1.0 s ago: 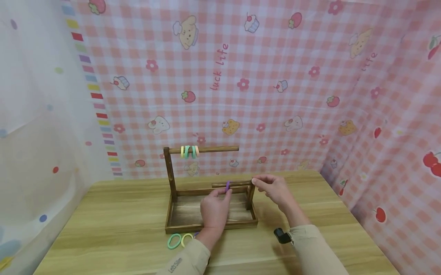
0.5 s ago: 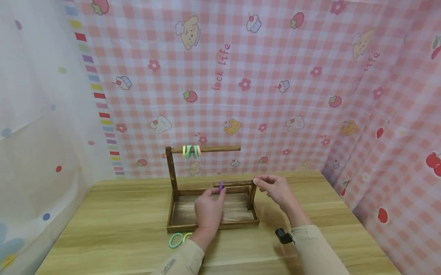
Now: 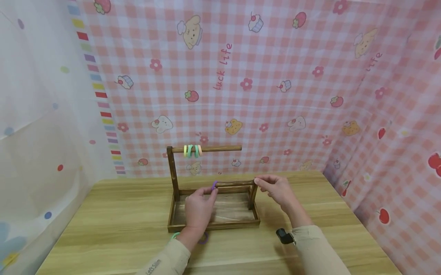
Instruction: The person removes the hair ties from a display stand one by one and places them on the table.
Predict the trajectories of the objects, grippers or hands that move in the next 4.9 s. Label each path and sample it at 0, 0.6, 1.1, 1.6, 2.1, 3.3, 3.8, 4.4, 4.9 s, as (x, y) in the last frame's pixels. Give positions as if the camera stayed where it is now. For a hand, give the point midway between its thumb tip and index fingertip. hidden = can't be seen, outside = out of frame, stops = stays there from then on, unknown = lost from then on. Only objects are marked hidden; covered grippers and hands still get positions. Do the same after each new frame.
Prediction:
purple hair tie: (214, 186) (200, 187) (183, 206) (168, 223) (163, 238) (163, 241) stops
left hand: (216, 187) (198, 187) (183, 204) (169, 220) (164, 235) (164, 234) (159, 217) (157, 152) (175, 143)
right hand: (253, 177) (252, 177) (252, 177) (252, 177) (252, 177) (252, 177) (252, 177) (247, 172) (222, 164)

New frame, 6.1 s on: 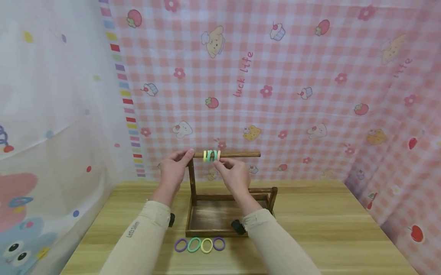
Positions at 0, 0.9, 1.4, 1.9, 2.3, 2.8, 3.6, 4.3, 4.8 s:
peach hair tie: (218, 155) (225, 155) (231, 155) (241, 155) (247, 155) (254, 155) (264, 158) (268, 173) (257, 202)
right hand: (214, 159) (221, 160) (228, 159) (237, 158) (244, 160) (250, 159) (261, 159) (264, 176) (256, 202)

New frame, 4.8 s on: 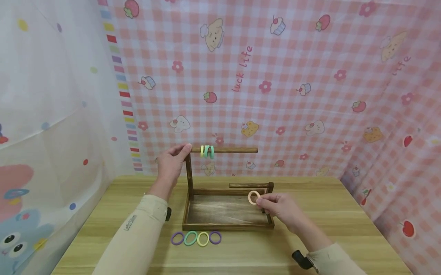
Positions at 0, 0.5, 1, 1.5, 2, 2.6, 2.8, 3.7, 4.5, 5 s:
peach hair tie: (254, 198) (239, 228) (232, 237) (228, 236) stops
right hand: (253, 198) (239, 226) (233, 234) (230, 233) (229, 233) (229, 223) (230, 210) (214, 161) (211, 156) (211, 157)

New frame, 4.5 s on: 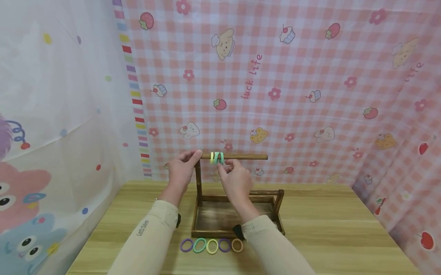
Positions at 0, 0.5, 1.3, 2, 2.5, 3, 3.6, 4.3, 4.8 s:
green hair tie: (222, 158) (222, 158) (227, 157) (236, 158) (242, 158) (248, 157) (251, 158) (258, 158) (262, 158)
right hand: (220, 162) (221, 162) (226, 162) (234, 161) (240, 161) (246, 161) (249, 162) (256, 161) (260, 161)

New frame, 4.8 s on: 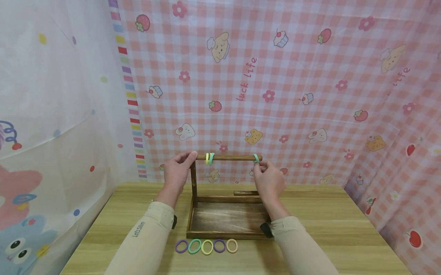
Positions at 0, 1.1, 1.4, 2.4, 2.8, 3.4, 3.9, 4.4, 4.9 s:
green hair tie: (256, 159) (265, 159) (265, 161) (258, 205) (255, 229) (246, 246) stops
right hand: (255, 162) (261, 162) (261, 165) (259, 205) (257, 228) (249, 246) (247, 244) (245, 242) (246, 240)

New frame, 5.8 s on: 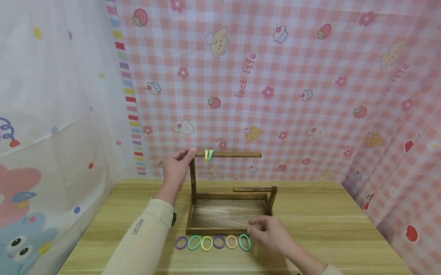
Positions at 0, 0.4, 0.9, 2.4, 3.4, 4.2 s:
green hair tie: (211, 155) (211, 155) (211, 155) (214, 154) (216, 155) (226, 155)
right hand: (245, 223) (240, 197) (218, 173) (214, 159) (213, 159) (222, 160)

